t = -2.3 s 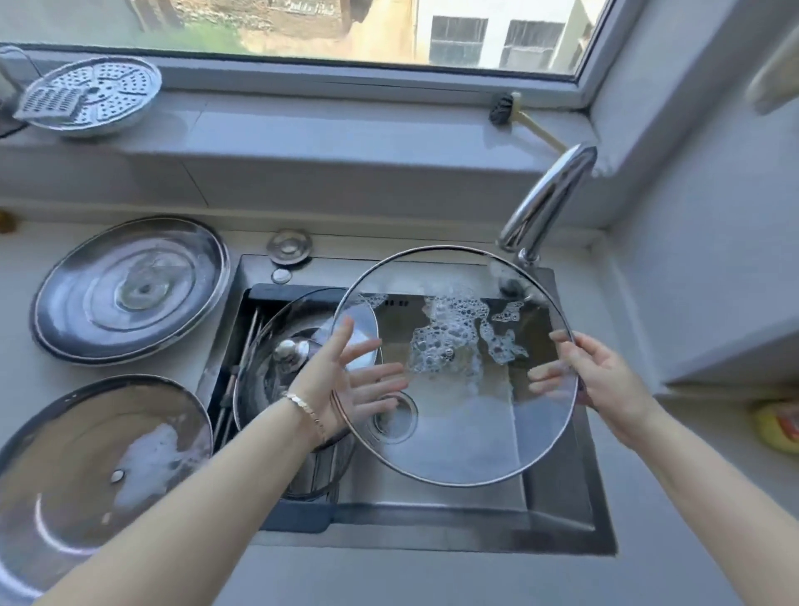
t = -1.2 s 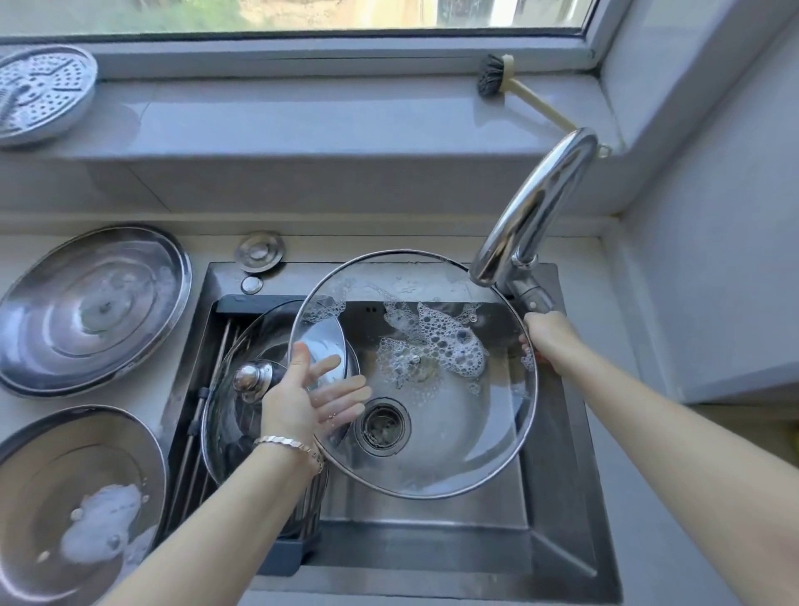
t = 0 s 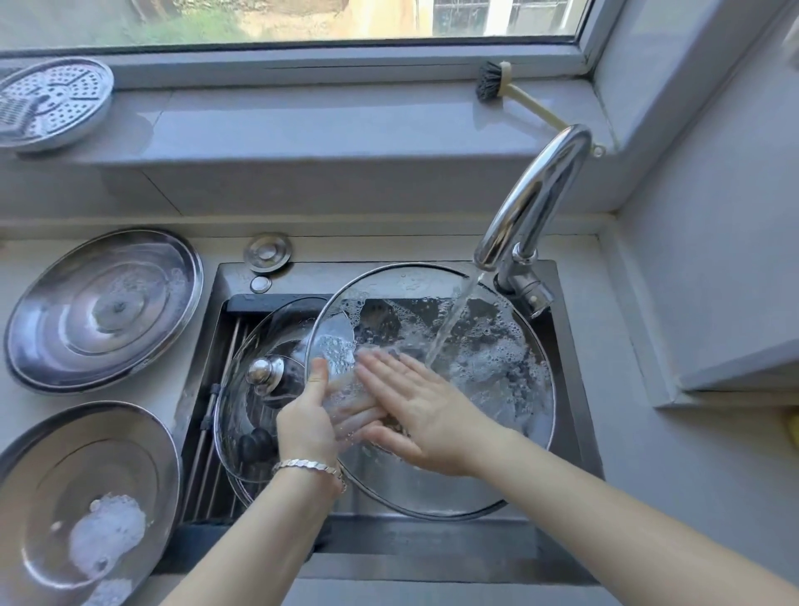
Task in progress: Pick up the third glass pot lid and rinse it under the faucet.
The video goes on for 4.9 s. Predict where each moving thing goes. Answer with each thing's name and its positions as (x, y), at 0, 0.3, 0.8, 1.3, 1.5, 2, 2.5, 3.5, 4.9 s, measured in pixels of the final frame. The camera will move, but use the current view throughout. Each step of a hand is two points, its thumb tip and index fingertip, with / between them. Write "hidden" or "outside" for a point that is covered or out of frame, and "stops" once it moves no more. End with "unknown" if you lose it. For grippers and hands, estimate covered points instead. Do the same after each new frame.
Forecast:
large glass pot lid with wire loop knob: (431, 390) (382, 391) (399, 392) (401, 384) (413, 386) (431, 383) (452, 398) (485, 403) (437, 381)
left hand: (324, 352)/(363, 374) (323, 330)/(337, 356) (316, 340)/(337, 363) (316, 337)/(337, 358) (322, 341)/(347, 365) (338, 342)/(364, 364) (350, 350)/(375, 379) (468, 374)/(426, 350) (373, 315)/(392, 348)
right hand: (363, 425)/(359, 358) (475, 385)/(477, 365) (529, 306)/(516, 323) (517, 301)/(506, 322) (448, 322)/(462, 318) (368, 368)/(388, 307) (397, 327)/(412, 276) (523, 401)/(515, 407) (529, 301)/(545, 314)

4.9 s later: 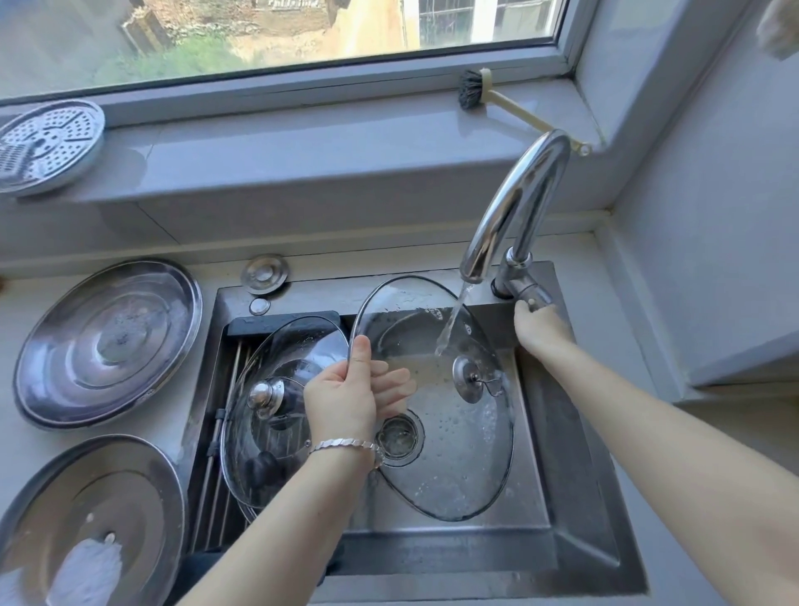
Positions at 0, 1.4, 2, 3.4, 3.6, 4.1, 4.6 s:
large glass pot lid with wire loop knob: (433, 396) (433, 416) (422, 384) (389, 369) (385, 370) (426, 407) (414, 400)
left hand: (365, 334)/(387, 366) (367, 348)/(394, 391) (337, 324)/(369, 365) (290, 338)/(335, 366) (288, 337)/(332, 367) (333, 337)/(359, 380) (324, 336)/(355, 375)
right hand: (526, 305)/(545, 317) (375, 326)/(398, 289) (359, 357)/(373, 303) (436, 359)/(475, 350) (409, 397)/(451, 350) (399, 292)/(397, 257) (493, 347)/(482, 330)

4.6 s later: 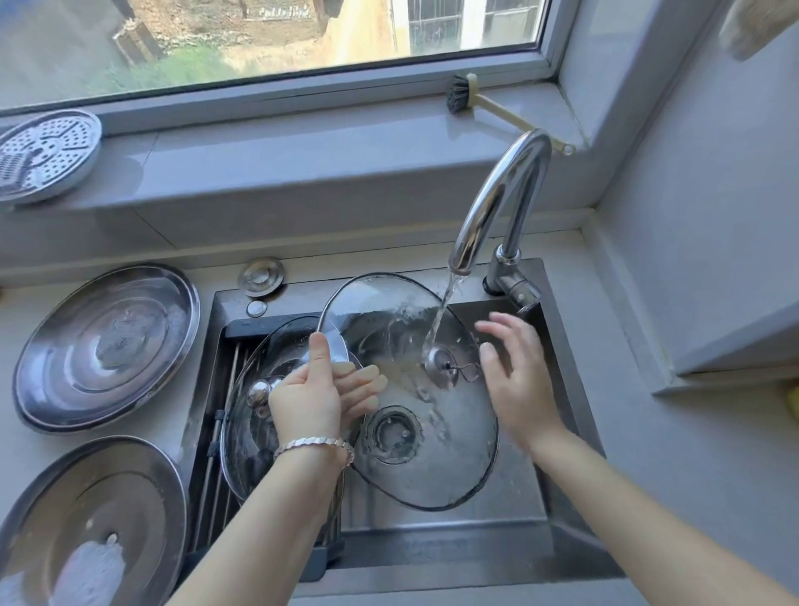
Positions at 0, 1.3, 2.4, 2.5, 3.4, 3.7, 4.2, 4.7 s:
large glass pot lid with wire loop knob: (408, 390) (410, 359) (441, 390) (461, 380) (424, 381) (419, 410) (391, 411) (370, 431)
left hand: (321, 330)/(352, 367) (302, 319)/(322, 342) (323, 345)/(343, 331) (327, 354)/(354, 345) (455, 400)/(440, 395) (393, 360)/(410, 380) (374, 358)/(391, 374) (344, 359)/(362, 379)
right hand: (484, 338)/(473, 323) (514, 341)/(502, 333) (523, 354)/(519, 353) (554, 324)/(539, 322) (461, 341)/(458, 345) (507, 317)/(508, 321) (446, 342)/(461, 340) (415, 394)/(426, 410)

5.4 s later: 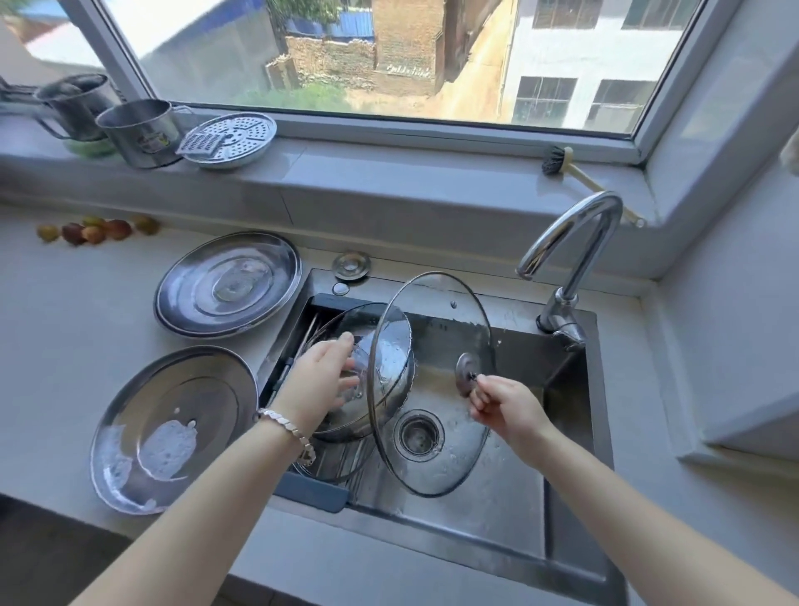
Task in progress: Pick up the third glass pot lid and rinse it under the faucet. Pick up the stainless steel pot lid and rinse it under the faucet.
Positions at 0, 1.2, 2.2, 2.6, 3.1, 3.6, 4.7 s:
large glass pot lid with wire loop knob: (432, 382) (326, 387) stops
stainless steel pot lid with white knob: (175, 429) (175, 429) (179, 431) (211, 402) (402, 396) (470, 371) (473, 363)
left hand: (349, 331)/(364, 347) (297, 423)/(297, 349) (213, 364)/(223, 344) (194, 348)/(186, 310) (334, 325)/(334, 361) (405, 320)/(410, 347) (411, 305)/(418, 332)
right hand: (476, 379)/(489, 397) (303, 368)/(309, 381) (234, 430)/(246, 439) (280, 381)/(264, 379) (488, 406)/(475, 409) (556, 311)/(561, 342) (563, 345)/(552, 363)

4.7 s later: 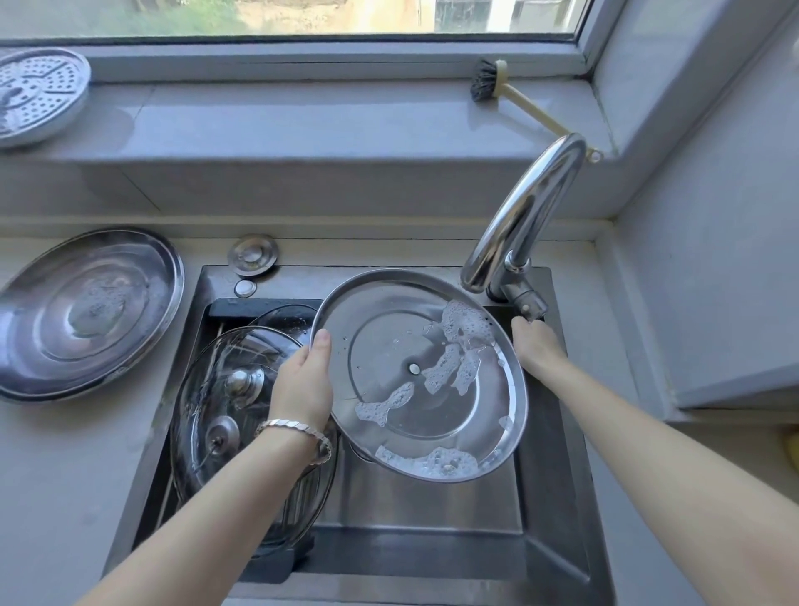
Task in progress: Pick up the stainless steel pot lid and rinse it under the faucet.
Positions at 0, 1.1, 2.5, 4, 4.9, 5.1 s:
stainless steel pot lid with white knob: (418, 374) (434, 384) (417, 383) (421, 354) (414, 298) (405, 297)
left hand: (322, 325)/(340, 354) (329, 335)/(357, 353) (337, 348)/(338, 355) (315, 340)/(333, 379) (321, 305)/(324, 294) (310, 310)/(312, 303)
right hand: (520, 324)/(511, 347) (412, 342)/(440, 294) (426, 403)/(451, 372) (442, 347)/(487, 309) (398, 452)/(365, 407) (444, 434)/(414, 400)

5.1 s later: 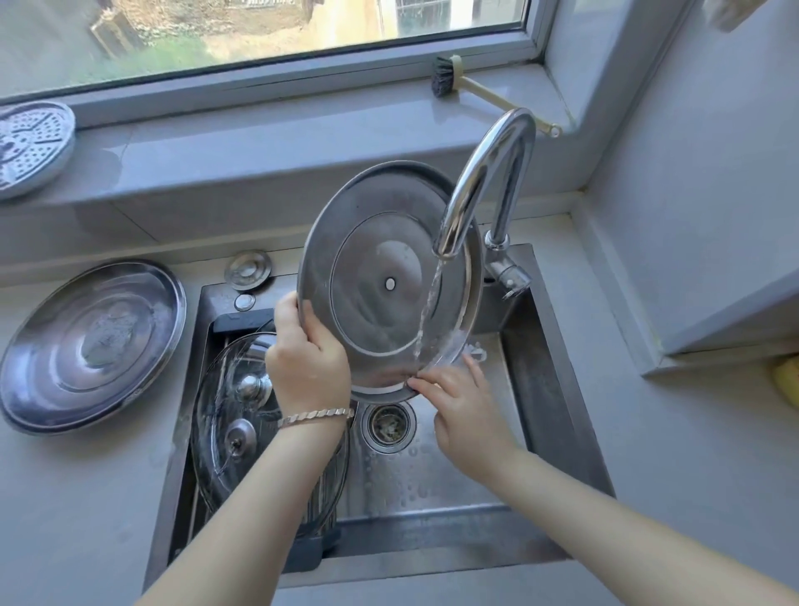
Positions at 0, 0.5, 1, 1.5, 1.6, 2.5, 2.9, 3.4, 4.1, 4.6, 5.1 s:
stainless steel pot lid with white knob: (391, 281) (404, 364) (466, 383) (441, 402) (444, 417) (418, 392) (409, 371) (410, 367) (376, 318) (335, 307) (345, 319)
left hand: (304, 301)/(306, 296) (336, 334)/(325, 304) (376, 401)/(384, 415) (433, 454)/(419, 394) (447, 498)/(421, 442) (334, 346)/(371, 384) (326, 332)/(366, 369) (334, 329)/(358, 357) (277, 297)/(322, 306) (231, 310)/(269, 317) (243, 324)/(275, 334)
right hand: (445, 406)/(414, 379) (480, 399)/(477, 377) (548, 319)/(531, 318) (520, 375)/(503, 369) (518, 391)/(503, 394) (384, 280)/(408, 263) (393, 277)/(432, 271) (404, 262)/(428, 299) (354, 380)/(346, 337) (386, 374)/(391, 317) (410, 319)/(432, 293)

